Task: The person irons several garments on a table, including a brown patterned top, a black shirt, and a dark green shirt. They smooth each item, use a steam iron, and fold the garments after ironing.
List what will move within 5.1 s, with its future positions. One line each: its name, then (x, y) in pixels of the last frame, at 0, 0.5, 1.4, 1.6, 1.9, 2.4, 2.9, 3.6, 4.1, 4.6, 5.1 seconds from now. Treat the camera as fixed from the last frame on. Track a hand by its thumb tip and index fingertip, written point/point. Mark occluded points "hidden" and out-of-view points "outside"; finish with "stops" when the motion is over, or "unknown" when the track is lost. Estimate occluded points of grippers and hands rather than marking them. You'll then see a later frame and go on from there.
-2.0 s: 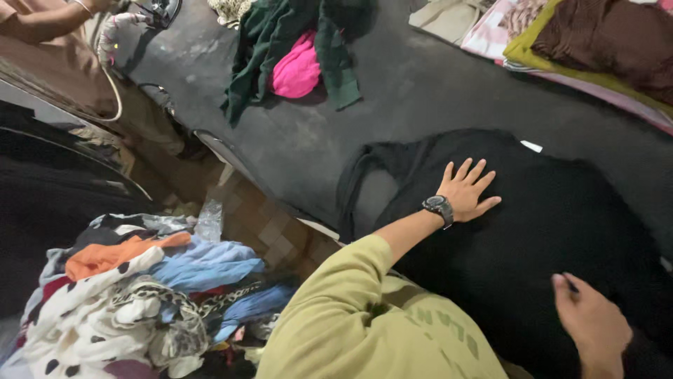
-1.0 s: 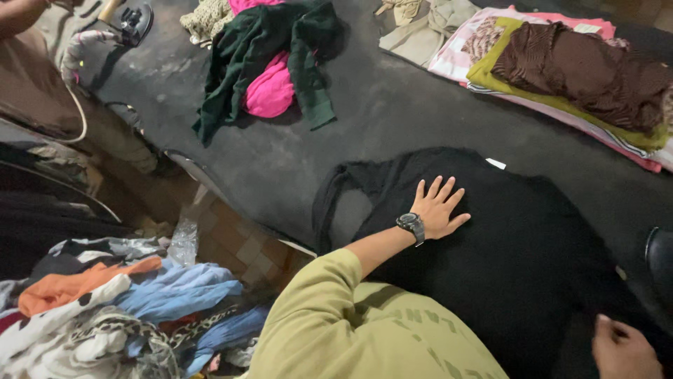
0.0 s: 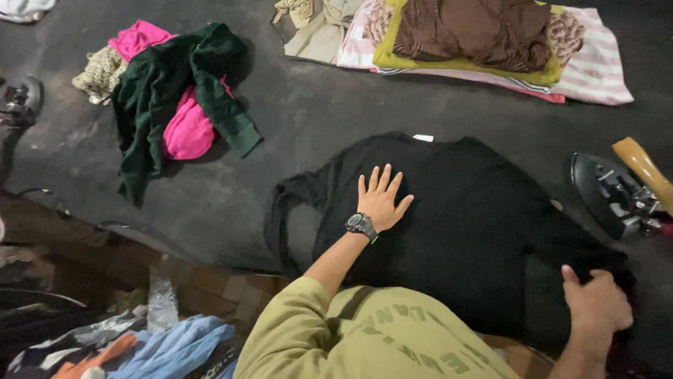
black long-sleeved shirt: (431, 226) (435, 226) (433, 218) (419, 216) (424, 213) (426, 218) (421, 216) (424, 216) (423, 210) stops
left hand: (410, 198)/(399, 172) (407, 184)/(396, 170) (431, 187)/(446, 172) (355, 187)/(348, 169) (354, 179)/(342, 174) (322, 170)/(316, 165) (312, 176)/(308, 166) (317, 189)/(312, 169) (324, 190)/(324, 162) (381, 191)/(387, 184) (375, 197)/(380, 180)
right hand: (568, 269)/(594, 274) (535, 217)/(538, 219) (469, 259)/(474, 249) (468, 256)/(474, 253) (482, 213)/(485, 209) (528, 185)/(529, 184) (525, 190)/(530, 188) (513, 248)/(511, 238) (452, 215)/(462, 192) (417, 191)/(422, 179) (394, 199)/(403, 182)

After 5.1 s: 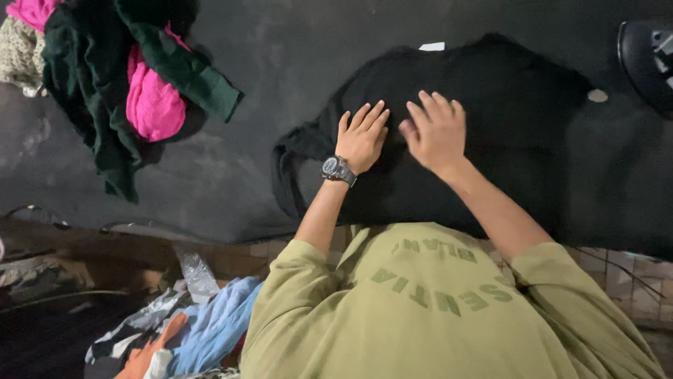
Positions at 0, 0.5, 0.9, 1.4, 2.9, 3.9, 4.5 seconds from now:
left hand: (385, 129)/(387, 108) (286, 198)/(267, 195) (301, 130)/(274, 120) (385, 175)/(392, 173) (322, 105)/(319, 103) (395, 142)/(387, 102) (480, 141)/(488, 105)
right hand: (407, 127)/(414, 105) (501, 156)/(513, 149) (496, 142)/(496, 135) (418, 173)/(420, 144) (614, 155)/(619, 149) (570, 125)/(580, 108) (575, 117)/(589, 97)

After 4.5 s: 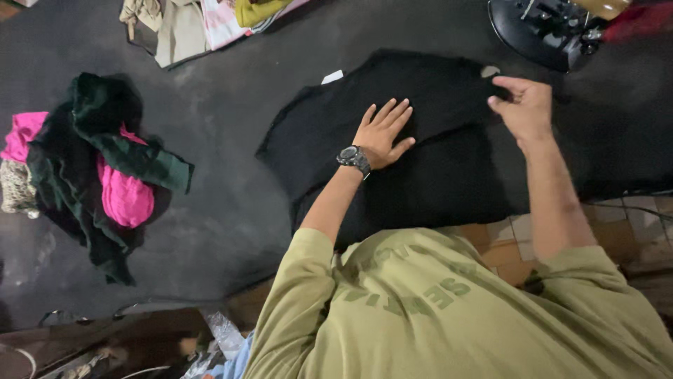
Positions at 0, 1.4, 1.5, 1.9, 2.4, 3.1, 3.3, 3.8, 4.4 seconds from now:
black long-sleeved shirt: (389, 147) (373, 144) (372, 145) (381, 146) (378, 150) (376, 161) (375, 159) (369, 148) (377, 157)
steam iron with wooden handle: (547, 29) (547, 29) (547, 29) (547, 29) (537, 44) (297, 170) (297, 158) (335, 64) (385, 136)
left hand: (411, 143)/(408, 109) (339, 136)/(328, 121) (338, 142)/(324, 121) (314, 143)/(298, 130) (265, 145)/(262, 151) (254, 140)/(252, 145) (257, 140)/(257, 145) stops
right hand: (487, 97)/(493, 75) (402, 142)/(399, 139) (404, 144)/(400, 140) (507, 49)/(517, 43) (569, 25)/(591, 18) (326, 153)/(328, 132) (330, 132)/(324, 117) (350, 34)/(364, 20) (417, 118)/(415, 104)

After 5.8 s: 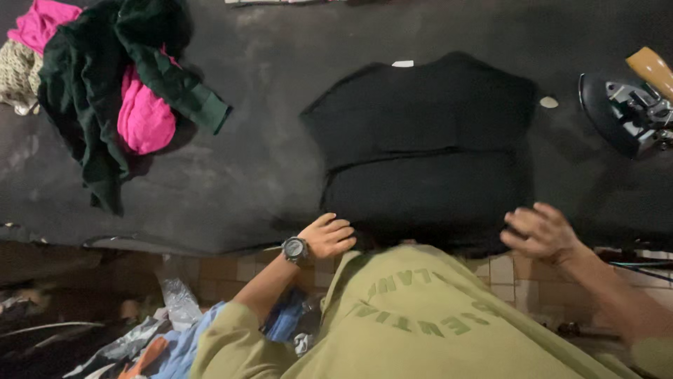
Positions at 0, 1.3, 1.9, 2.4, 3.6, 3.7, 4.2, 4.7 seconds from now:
black long-sleeved shirt: (423, 153) (427, 132) (424, 128) (424, 129) (429, 120) (438, 134) (431, 129) (428, 124)
left hand: (343, 239)/(348, 235) (313, 106)/(314, 108) (322, 111)/(320, 114) (326, 105)/(322, 113) (285, 147)/(282, 143) (271, 172)/(269, 161) (283, 109)/(287, 125) (310, 88)/(305, 94)
right hand: (512, 223)/(507, 222) (538, 74)/(537, 73) (512, 98)/(527, 92) (509, 99)/(518, 97) (594, 120)/(592, 115) (621, 143)/(611, 132) (583, 90)/(585, 99) (536, 64)/(539, 66)

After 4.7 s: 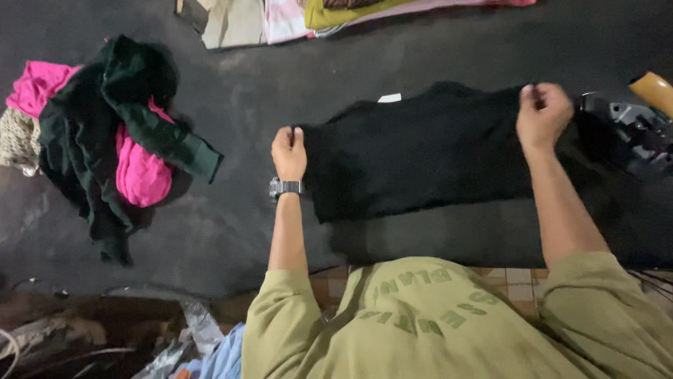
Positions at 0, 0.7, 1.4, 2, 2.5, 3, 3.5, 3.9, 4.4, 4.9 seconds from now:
black long-sleeved shirt: (421, 153) (416, 146) (412, 150) (415, 160) (419, 158) (411, 163) (393, 167) stops
steam iron with wooden handle: (631, 128) (631, 128) (631, 128) (631, 128) (624, 133) (478, 109) (476, 144) (337, 132) (327, 210) (412, 97)
left hand: (297, 128)/(293, 133) (300, 125)/(285, 118) (308, 187)/(307, 188) (311, 199)/(301, 190) (315, 201)/(304, 192) (318, 196)/(312, 192) (319, 199)/(308, 195) (317, 201)/(312, 202) (275, 192)/(270, 192) (342, 182)/(322, 155)
right hand: (528, 86)/(532, 88) (524, 92)/(534, 94) (527, 152)/(533, 150) (479, 165)/(496, 142) (647, 124)/outside (491, 93)/(503, 79) (503, 125)/(496, 105) (343, 115)/(330, 94) (339, 196)/(298, 185) (411, 85)/(409, 60)

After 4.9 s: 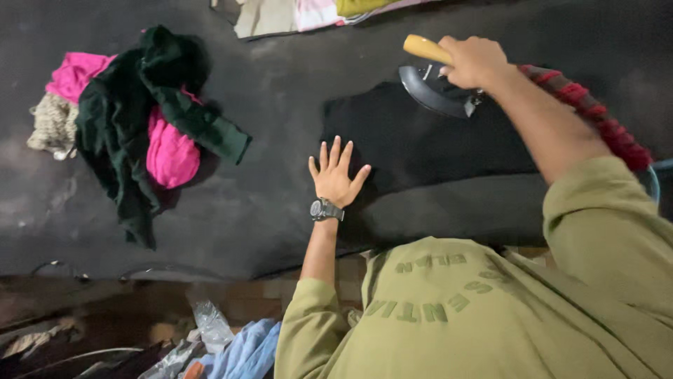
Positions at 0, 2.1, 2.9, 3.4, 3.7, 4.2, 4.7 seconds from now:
black long-sleeved shirt: (426, 137) (447, 57) (456, 136) (447, 136) (448, 136) (453, 132) (453, 132)
steam iron with wooden handle: (440, 84) outside outside outside outside outside (633, 104)
left hand: (367, 168)/(348, 142) (370, 149)/(376, 117) (335, 120)/(321, 121) (328, 117)/(324, 124) (321, 115)/(315, 120) (380, 143)/(362, 117) (474, 222)/(473, 180)

